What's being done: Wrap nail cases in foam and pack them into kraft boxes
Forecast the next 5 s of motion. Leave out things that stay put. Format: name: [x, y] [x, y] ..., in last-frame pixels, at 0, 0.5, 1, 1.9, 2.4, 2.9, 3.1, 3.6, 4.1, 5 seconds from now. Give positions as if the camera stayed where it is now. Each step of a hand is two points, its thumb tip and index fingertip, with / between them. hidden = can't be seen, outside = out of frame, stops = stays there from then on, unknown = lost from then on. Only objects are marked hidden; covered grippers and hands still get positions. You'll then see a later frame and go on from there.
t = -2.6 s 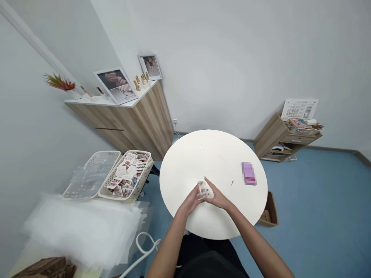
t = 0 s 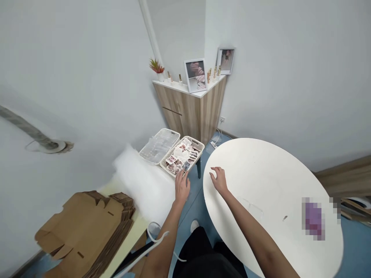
clear plastic nail case: [252, 208] [252, 208] [252, 208] [248, 207] [246, 206] [242, 207] [243, 208] [242, 208] [254, 192] [257, 193]
card of dark press-on nails: [187, 165] [184, 167] [203, 171] [243, 204] [243, 205] [241, 208] [243, 208] [249, 200] [254, 192] [257, 193]
left hand: [190, 178]/[190, 172] [183, 182]/[183, 173] [205, 178]/[200, 164] [236, 204]/[245, 198] [237, 214]/[242, 199] [233, 215]/[237, 201] [233, 218]/[240, 206] [232, 221]/[241, 211] [247, 206]/[252, 195] [164, 211]/[164, 204]
right hand: [211, 173]/[209, 168] [186, 162]/[188, 164] [207, 168]/[209, 172] [262, 216]/[262, 214] [260, 213]/[260, 211] [250, 209]/[244, 203] [246, 219]/[240, 210] [244, 226]/[240, 211] [256, 205]/[252, 192] [193, 199]/[188, 193]

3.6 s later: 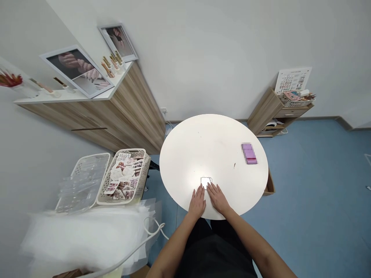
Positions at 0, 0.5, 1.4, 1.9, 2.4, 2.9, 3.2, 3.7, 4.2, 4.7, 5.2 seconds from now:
clear plastic nail case: [206, 183] [210, 164] [212, 163] [212, 163] [212, 163] [212, 163] [212, 163] [212, 163] [211, 161] [205, 166] [198, 182]
card of dark press-on nails: [209, 173] [210, 164] [212, 163] [212, 163] [212, 163] [212, 163] [212, 163] [212, 163] [211, 161] [205, 166] hidden
white foam sheet: [84, 239] [84, 239] [84, 239] [94, 246] [70, 257] [164, 186] [188, 174] [188, 175] [191, 173] stops
left hand: [203, 200]/[206, 187] [209, 179]/[209, 167] [130, 249]/[127, 242] [115, 265]/[118, 254] [95, 261]/[100, 251] [181, 203]/[187, 197] [198, 193]/[203, 190] [186, 200]/[189, 193] [206, 197]/[202, 183] [211, 199]/[207, 184] [197, 205]/[198, 198]
right hand: [213, 196]/[206, 187] [216, 172]/[209, 165] [155, 213]/[147, 211] [127, 244]/[118, 244] [118, 226]/[105, 234] [200, 179]/[189, 178] [219, 181]/[211, 179] [208, 195]/[203, 188] [213, 167]/[211, 157] [207, 171]/[204, 160] [202, 187]/[197, 177]

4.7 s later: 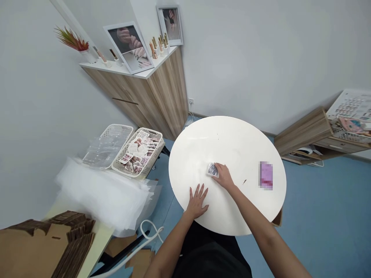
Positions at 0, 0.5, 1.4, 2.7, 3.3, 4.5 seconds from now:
clear plastic nail case: [213, 171] [201, 183] [201, 188] [201, 190] [200, 182] hidden
white foam sheet: [197, 170] [197, 170] [202, 177] [202, 181] [201, 176] [202, 181]
left hand: [207, 204]/[208, 189] [192, 205]/[195, 198] [191, 187]/[192, 189] [197, 193]/[200, 190] [195, 182]/[195, 176] [198, 189]/[200, 186]
right hand: [213, 175]/[214, 164] [202, 190]/[200, 178] [211, 186]/[212, 189] [207, 190]/[205, 189] [204, 180]/[204, 175] [207, 187]/[204, 186]

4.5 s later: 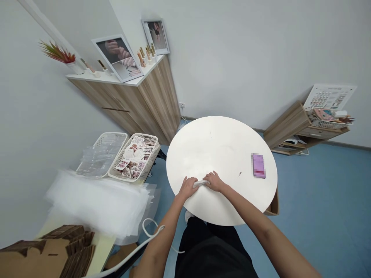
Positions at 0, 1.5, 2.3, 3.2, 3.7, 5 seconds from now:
white foam sheet: [201, 179] [194, 174] [194, 175] [199, 172] [198, 170] [201, 169]
left hand: [198, 186]/[199, 183] [197, 192]/[201, 179] [188, 183]/[188, 182] [202, 186]/[204, 178] [197, 185]/[202, 178] [198, 171]/[203, 166]
right hand: [206, 184]/[203, 182] [204, 181]/[202, 178] [202, 191]/[196, 180] [210, 188]/[204, 189] [205, 179]/[198, 169] [204, 172]/[203, 171]

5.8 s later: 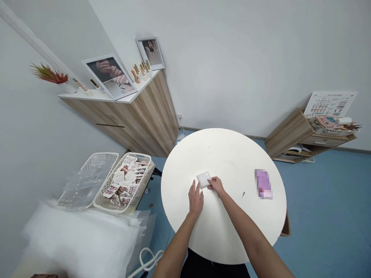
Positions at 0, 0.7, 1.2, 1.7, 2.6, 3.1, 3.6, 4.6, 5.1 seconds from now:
white foam sheet: [204, 180] [210, 175] [212, 176] [212, 176] [212, 176] [212, 176] [212, 176] [212, 176] [211, 171]
flat kraft box blank: outside outside outside outside outside outside [215, 192] [189, 189] [190, 185]
left hand: [201, 192]/[200, 182] [203, 197]/[202, 185] outside outside outside outside [205, 224]/[213, 210] [194, 218]/[194, 205] [198, 215]/[196, 200]
right hand: [208, 179]/[209, 180] [208, 176]/[208, 174] [119, 263]/[117, 257] outside outside outside [233, 210]/[222, 202] [196, 206]/[196, 201] [210, 173]/[216, 171]

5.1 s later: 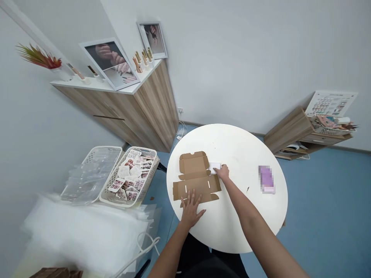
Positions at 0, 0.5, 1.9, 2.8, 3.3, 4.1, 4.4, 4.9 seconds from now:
white foam sheet: [216, 167] [220, 169] [235, 175] stops
flat kraft box blank: [196, 180] [201, 182] [215, 190] [214, 191] [213, 187] [212, 190] [214, 191] [215, 194]
left hand: [204, 209]/[202, 194] [204, 211]/[205, 198] [209, 207]/[212, 210] [212, 207]/[217, 185] [212, 204]/[217, 184] [211, 206]/[213, 185] [215, 205]/[214, 185] [217, 205]/[214, 186]
right hand: [215, 168]/[221, 166] [218, 168]/[223, 167] [226, 180]/[227, 177] [228, 186]/[224, 185] [222, 180]/[219, 178] [224, 184]/[224, 180] [224, 193]/[222, 188] [230, 200]/[230, 203]

